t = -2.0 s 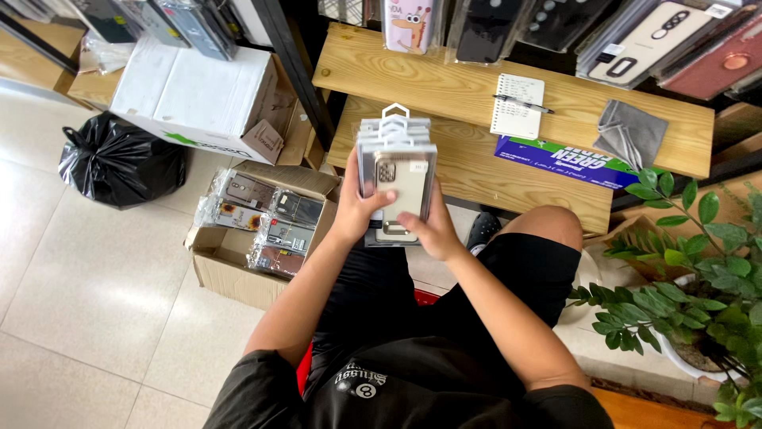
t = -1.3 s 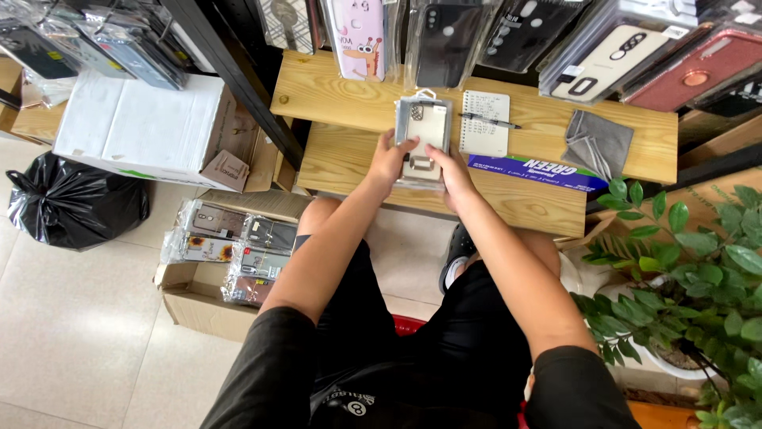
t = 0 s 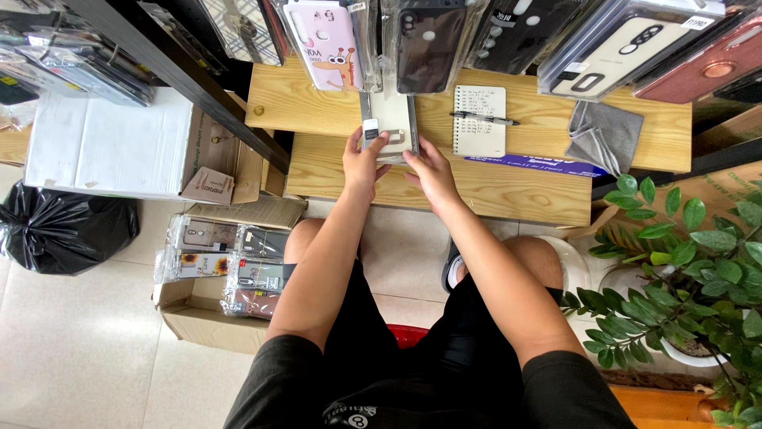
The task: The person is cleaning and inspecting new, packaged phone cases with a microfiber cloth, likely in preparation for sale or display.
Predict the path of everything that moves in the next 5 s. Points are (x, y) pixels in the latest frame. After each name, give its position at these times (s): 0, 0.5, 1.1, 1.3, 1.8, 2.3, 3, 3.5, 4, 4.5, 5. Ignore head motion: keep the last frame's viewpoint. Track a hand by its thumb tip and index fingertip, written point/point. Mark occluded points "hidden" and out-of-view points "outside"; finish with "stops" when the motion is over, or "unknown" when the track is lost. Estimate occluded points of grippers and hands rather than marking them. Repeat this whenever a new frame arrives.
clear gold-trimmed phone case in IRIS box: (388, 119) (344, 111) (330, 121) (393, 147) (429, 159) (440, 165) (437, 163) (442, 163) (446, 163) (423, 252) (412, 286)
stack of packaged phone cases: (389, 124) (347, 116) stops
gray microfiber cloth: (604, 137) (604, 137) (604, 137) (604, 137) (604, 137) (603, 132) (601, 135) (599, 136) (560, 167) (511, 276) (493, 286)
left hand: (388, 133)/(361, 130) (342, 121)/(322, 124) (320, 134)/(310, 133) (368, 157)/(364, 158) (434, 168)/(425, 167) (443, 177)/(431, 176) (435, 176)/(426, 174) (439, 175)/(431, 174) (445, 188)/(436, 171) (389, 264)/(402, 218) (378, 299)/(399, 260)
right hand: (402, 151)/(417, 133) (384, 148)/(393, 133) (402, 148)/(399, 146) (411, 147)/(408, 146) (453, 151)/(450, 159) (568, 155)/(619, 125) (572, 165)/(592, 135) (569, 173)/(591, 134) (597, 160)/(600, 164) (531, 290)/(548, 258) (496, 314)/(501, 282)

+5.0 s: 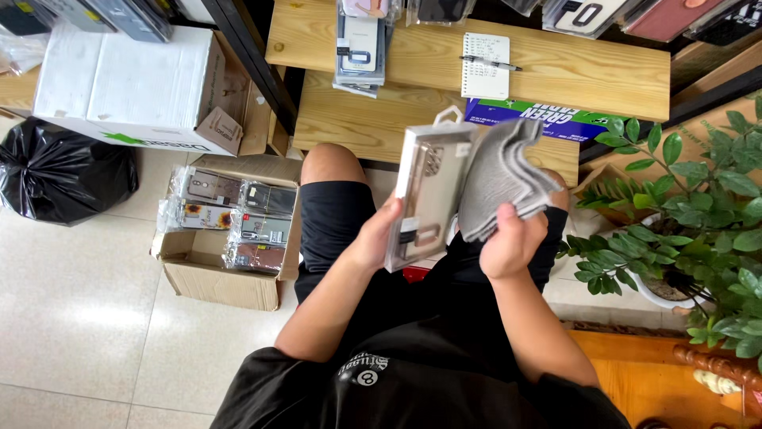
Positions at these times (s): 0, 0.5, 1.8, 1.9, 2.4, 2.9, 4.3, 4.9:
clear gold-trimmed phone case in IRIS box: (429, 194) (425, 188) (403, 171) (413, 174) (389, 172) stops
gray microfiber cloth: (505, 179) (423, 190) (408, 229) (420, 207) (388, 245) (501, 207) (506, 186) (396, 219)
left hand: (400, 199)/(415, 176) (389, 196)/(431, 182) (376, 208)/(392, 152) (387, 218)/(405, 162) (359, 177)/(397, 153) (369, 183)/(368, 137) (359, 170)/(407, 164) (355, 176)/(395, 154)
right hand: (508, 198)/(512, 172) (385, 263)/(391, 196) (400, 228)/(400, 197) (412, 212)/(414, 178) (391, 253)/(382, 228) (502, 202)/(510, 175) (518, 185)/(515, 156) (399, 238)/(385, 204)

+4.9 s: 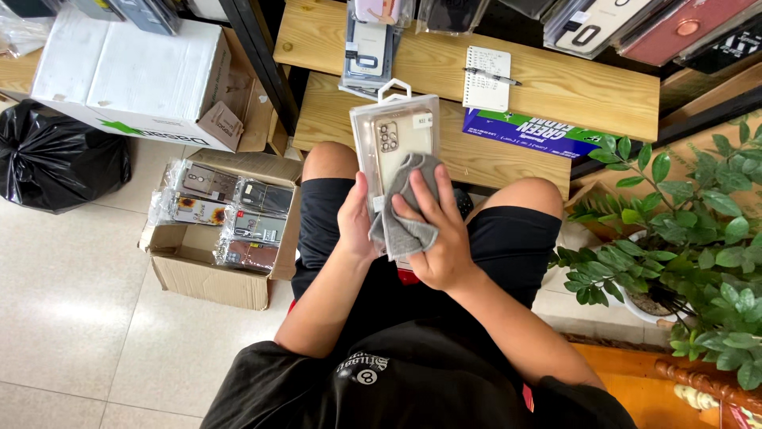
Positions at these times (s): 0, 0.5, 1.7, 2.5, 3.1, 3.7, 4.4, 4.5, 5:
clear gold-trimmed phone case in IRIS box: (399, 170) (383, 162) (374, 160) (423, 189) (384, 183) (376, 188) (382, 183) (373, 173) (358, 179)
gray microfiber cloth: (407, 209) (466, 216) (435, 233) (422, 208) (414, 240) (445, 210) (407, 226) (408, 238) (456, 207)
left hand: (362, 169)/(403, 150) (345, 166)/(378, 144) (338, 166)/(348, 134) (380, 183)/(422, 177) (351, 159)/(407, 159) (343, 176)/(385, 159) (337, 172)/(398, 152) (328, 169)/(384, 145) (320, 180)/(357, 143)
right hand: (403, 232)/(393, 197) (473, 214)/(471, 205) (420, 230)/(433, 212) (394, 247)/(377, 210) (402, 276)/(389, 250) (488, 205)/(484, 188) (439, 227)/(467, 182) (439, 235)/(437, 216) (472, 209)/(485, 181)

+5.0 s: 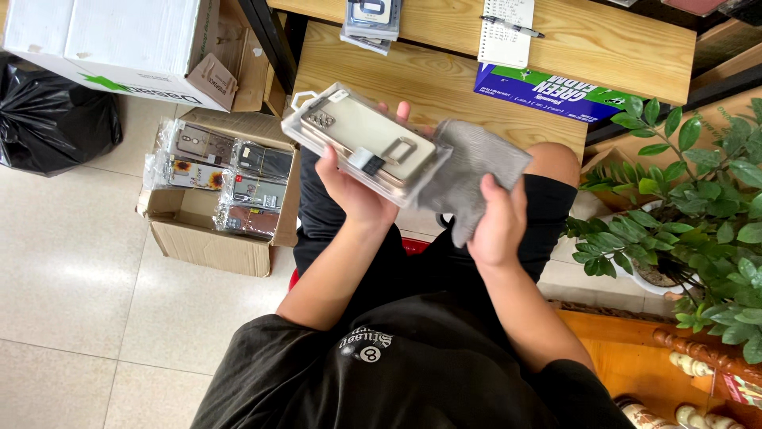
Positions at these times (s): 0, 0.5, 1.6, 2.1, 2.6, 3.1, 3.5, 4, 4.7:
clear gold-trimmed phone case in IRIS box: (363, 143) (360, 156) (443, 175) (448, 185) (436, 157) (430, 150) (418, 146) (435, 156) (413, 150)
gray microfiber cloth: (469, 175) (444, 210) (528, 163) (498, 172) (500, 163) (500, 169) (499, 179) (558, 150) (499, 183)
left hand: (322, 143)/(363, 102) (403, 193)/(336, 113) (448, 240)/(428, 158) (457, 221)/(462, 158) (447, 191)/(451, 142) (447, 173)/(452, 128) (442, 170)/(442, 119) (447, 186)/(458, 121) (445, 183)/(435, 116)
right hand: (486, 177)/(502, 146) (475, 207)/(457, 173) (557, 183)/(550, 144) (519, 202)/(502, 146) (520, 178)/(508, 135) (510, 168)/(503, 132) (499, 185)/(492, 151) (606, 137)/(583, 125) (511, 190)/(494, 163)

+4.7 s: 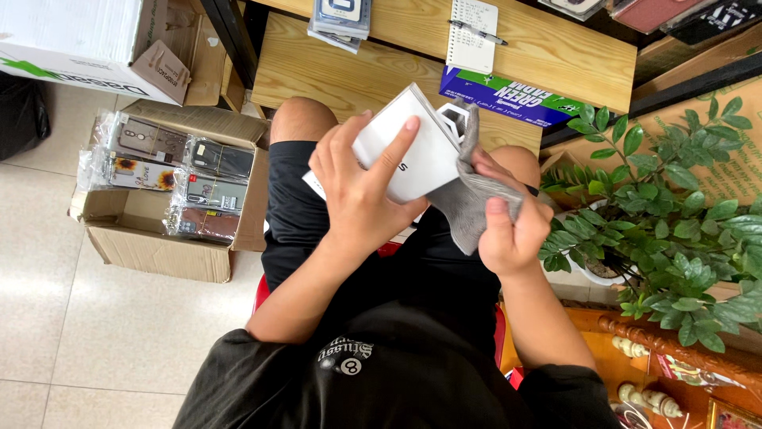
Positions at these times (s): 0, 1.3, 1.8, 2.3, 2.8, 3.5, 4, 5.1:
clear gold-trimmed phone case in IRIS box: (391, 155) (357, 149) (376, 161) (401, 174) (381, 158) (409, 195) (380, 162) (401, 175)
gray microfiber cloth: (476, 191) (378, 229) (465, 178) (406, 186) (395, 253) (476, 138) (427, 213) (439, 210)
left hand: (421, 188)/(415, 122) (350, 123)/(341, 94) (336, 126)/(389, 117) (356, 144)/(415, 142) (327, 120)/(407, 115) (367, 165)/(401, 165) (333, 135)/(367, 129) (393, 181)/(389, 104)
right hand: (488, 198)/(471, 170) (382, 277)/(369, 237) (488, 180)/(472, 148) (366, 246)/(360, 178) (408, 305)/(366, 262) (471, 182)/(492, 123) (413, 230)/(429, 187) (440, 211)/(440, 185)

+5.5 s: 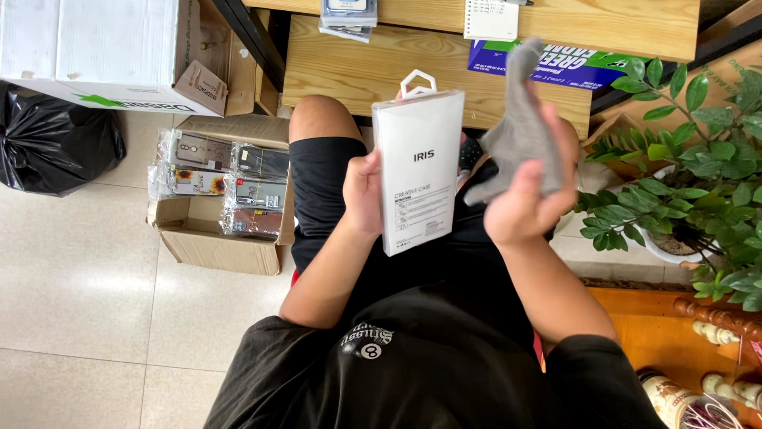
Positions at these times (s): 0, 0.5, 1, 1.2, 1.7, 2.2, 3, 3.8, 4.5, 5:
clear gold-trimmed phone case in IRIS box: (418, 170) (416, 174) (399, 155) (406, 160) (405, 168) (385, 150) (396, 147) (424, 141) (438, 148) (385, 134)
gray microfiber cloth: (518, 131) (420, 175) (424, 233) (522, 167) (412, 161) (407, 229) (444, 221) (465, 228) (460, 222) (436, 212)
left hand: (375, 145)/(429, 125) (365, 145)/(418, 120) (350, 118)/(415, 98) (356, 117)/(419, 110) (363, 136)/(408, 124) (333, 117)/(398, 100) (424, 167)/(368, 91) (418, 165)/(396, 114) (423, 174)/(397, 118) (440, 172)/(344, 86)
right hand: (553, 159)/(562, 108) (386, 225)/(368, 187) (449, 290)/(402, 245) (556, 158)/(556, 161) (379, 224)/(363, 169) (403, 269)/(374, 250) (460, 197)/(447, 192) (463, 201)/(467, 192) (440, 198)/(451, 189) (415, 208)/(428, 187)

